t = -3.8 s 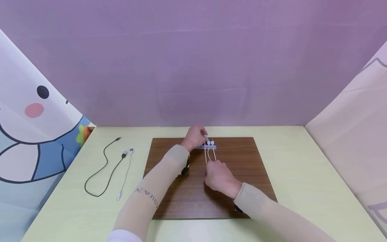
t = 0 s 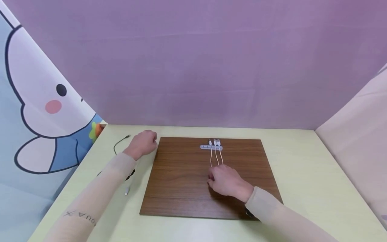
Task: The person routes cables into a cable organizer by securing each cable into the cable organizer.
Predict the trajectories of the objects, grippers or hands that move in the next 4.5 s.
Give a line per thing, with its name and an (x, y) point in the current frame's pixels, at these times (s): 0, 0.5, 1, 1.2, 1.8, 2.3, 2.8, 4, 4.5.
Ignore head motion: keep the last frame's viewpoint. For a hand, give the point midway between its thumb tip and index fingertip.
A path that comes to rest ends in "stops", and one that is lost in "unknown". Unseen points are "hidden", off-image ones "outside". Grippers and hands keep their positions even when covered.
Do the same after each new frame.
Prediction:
white USB cable: hidden (211, 162) (211, 162) (210, 162) (211, 162) (212, 162) (212, 160) (212, 151) (212, 151)
white USB cable: (132, 179) (132, 179) (134, 171) (134, 171) (136, 174) (138, 172) (142, 170) (161, 166) (176, 164)

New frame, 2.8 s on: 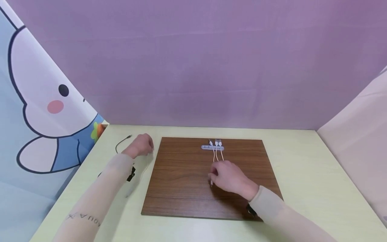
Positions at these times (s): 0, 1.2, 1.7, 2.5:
white USB cable: (213, 160) (214, 152) stops
white USB cable: (144, 170) (163, 166) (178, 164) (193, 162)
left hand: (151, 150) (173, 143) (185, 140) (194, 135)
right hand: (209, 176) (194, 166) (185, 163) (189, 163)

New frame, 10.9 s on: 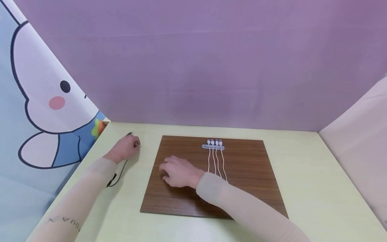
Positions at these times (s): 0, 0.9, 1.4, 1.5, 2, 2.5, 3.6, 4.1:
black USB cable: (111, 186) (124, 182) (131, 180) (133, 180) (143, 181) (153, 179) (174, 180) (180, 184)
left hand: (137, 146) (148, 141) (156, 139) (158, 139) (165, 137) (173, 134) (192, 133) (201, 134)
right hand: (161, 176) (151, 170) (152, 167) (152, 167) (154, 173) (166, 173) (197, 177) (202, 178)

